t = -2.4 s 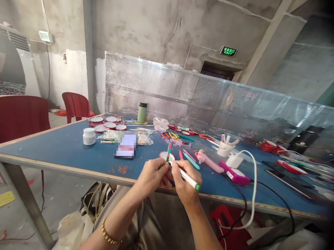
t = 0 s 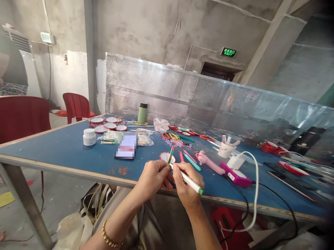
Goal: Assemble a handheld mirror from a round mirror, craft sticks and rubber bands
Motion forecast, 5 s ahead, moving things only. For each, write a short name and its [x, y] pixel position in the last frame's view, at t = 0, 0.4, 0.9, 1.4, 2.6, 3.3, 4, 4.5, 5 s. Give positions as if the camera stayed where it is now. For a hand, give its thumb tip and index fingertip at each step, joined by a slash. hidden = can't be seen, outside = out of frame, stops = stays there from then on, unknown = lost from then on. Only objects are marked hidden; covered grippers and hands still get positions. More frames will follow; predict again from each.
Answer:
white marker with green end: [188, 180] [186, 179] [186, 179] [187, 179] [193, 180] [196, 172] [196, 173] [195, 170] [191, 168]
right hand: [176, 166]/[174, 168] [175, 166]/[173, 169] [175, 166]/[173, 169] [176, 166]/[173, 169] [182, 166]/[180, 170] [184, 160]/[182, 169] [183, 160]/[182, 169] [184, 159]/[182, 160] [180, 159]/[177, 159]

